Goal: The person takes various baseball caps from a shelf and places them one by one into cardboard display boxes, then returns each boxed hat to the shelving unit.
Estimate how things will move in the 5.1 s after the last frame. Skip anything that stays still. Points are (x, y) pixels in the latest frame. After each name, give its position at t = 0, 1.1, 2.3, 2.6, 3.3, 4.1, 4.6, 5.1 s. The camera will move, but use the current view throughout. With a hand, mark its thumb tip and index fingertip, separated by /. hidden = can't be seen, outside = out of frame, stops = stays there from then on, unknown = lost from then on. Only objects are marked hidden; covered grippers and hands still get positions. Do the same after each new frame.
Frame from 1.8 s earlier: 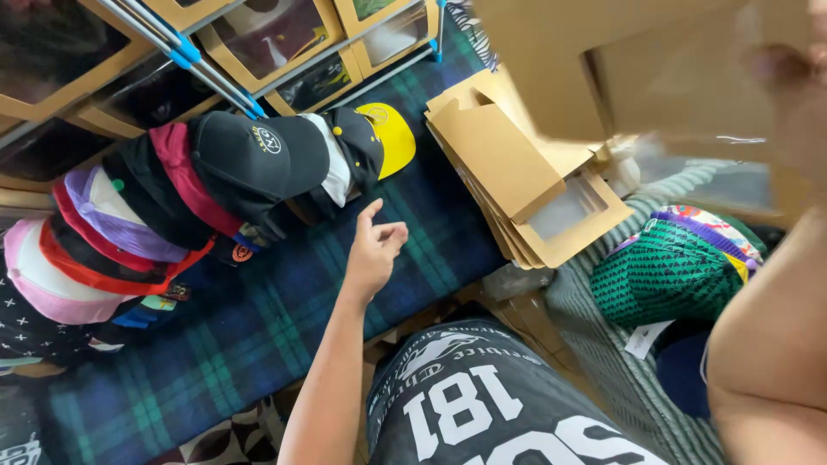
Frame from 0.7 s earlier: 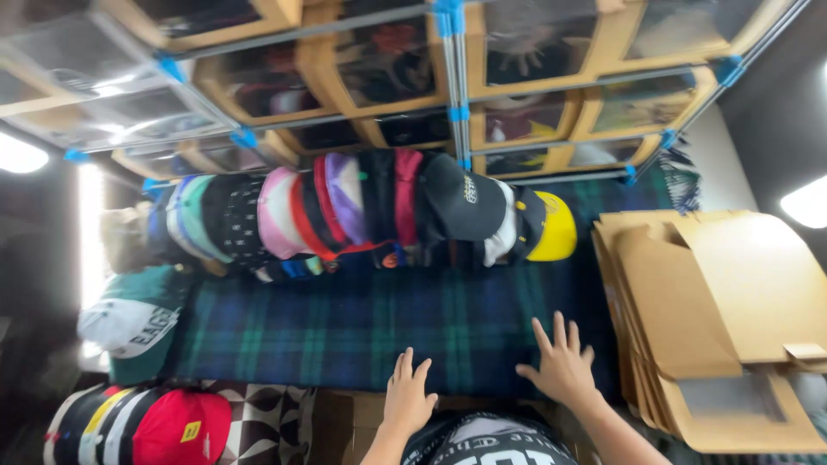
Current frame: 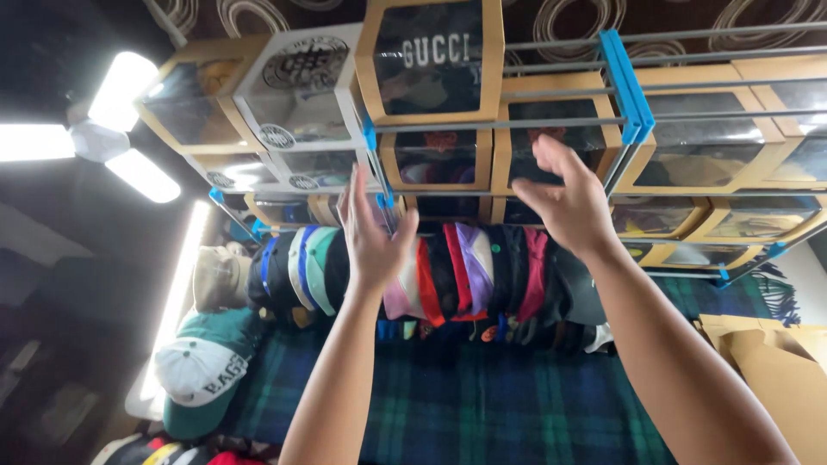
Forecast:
brown cardboard cap box with window: (430, 58) (460, 265) (535, 414) (538, 411) (542, 420) (521, 432) outside (361, 446)
black Gucci cap: (429, 58) (455, 260) (523, 415) (526, 414) (527, 414) (537, 445) (498, 463) (633, 374)
left hand: (412, 215)/(363, 173) (381, 324)/(362, 265) outside/(496, 404) outside/(493, 404) (530, 451)/(498, 395) (499, 450)/(491, 378) (424, 455)/(440, 452) outside/(325, 460)
right hand: (516, 191)/(545, 151) (526, 320)/(567, 240) (553, 452)/(560, 435) (566, 461)/(559, 436) outside/(567, 459) (541, 455)/(560, 447) (529, 450)/(529, 445) (678, 406)/(666, 388)

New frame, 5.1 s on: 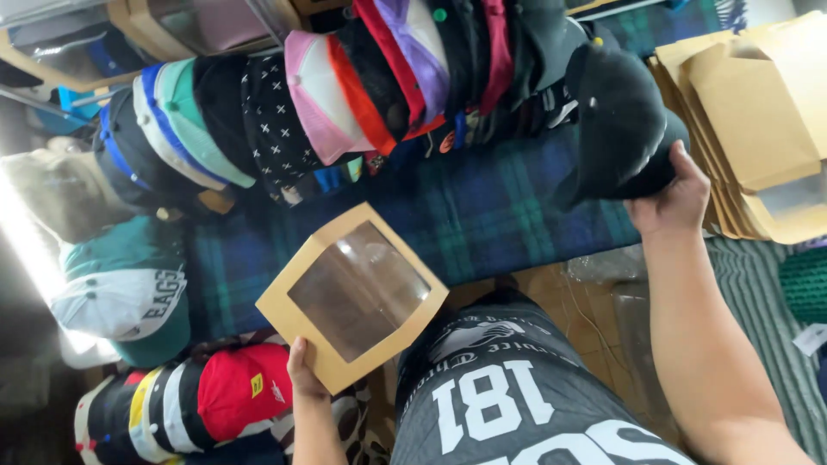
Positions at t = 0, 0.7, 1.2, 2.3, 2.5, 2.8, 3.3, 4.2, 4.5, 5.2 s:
brown cardboard cap box with window: (353, 297) (446, 278) (510, 244) (557, 190) (548, 195) (546, 181) (541, 188) (533, 198) (546, 209) (602, 166)
black Gucci cap: (620, 127) (572, 30) (582, 13) (632, 28) stops
left hand: (303, 338)/(322, 322) (406, 319)/(409, 311) (479, 279)/(463, 263) (549, 214)/(514, 162) (526, 204)/(509, 159) (534, 190)/(505, 149) (526, 190)/(503, 149) (499, 255)/(495, 238) (518, 251)/(511, 257) (490, 174)/(473, 175)
right hand: (671, 143)/(657, 129) (599, 36)/outside (552, 50)/outside (553, 204)/(586, 137) (547, 199)/(582, 139) (547, 175)/(569, 133) (537, 196)/(565, 137) (601, 195)/(576, 193) (550, 221)/(559, 152) (761, 101)/(686, 132)

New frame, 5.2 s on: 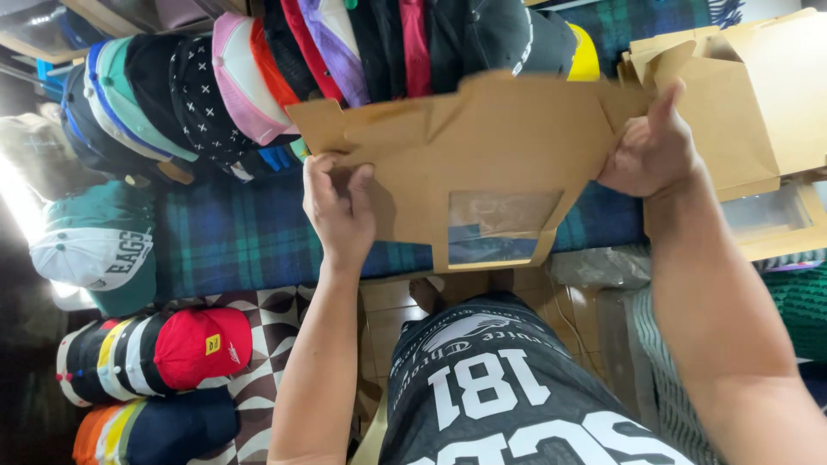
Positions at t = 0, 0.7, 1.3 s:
brown cardboard cap box with window: (478, 168) (564, 111) outside
left hand: (361, 167)/(344, 167) (476, 184)/(468, 176) (532, 212)/(514, 184)
right hand: (646, 112)/(580, 140) (656, 176)/(658, 159) outside

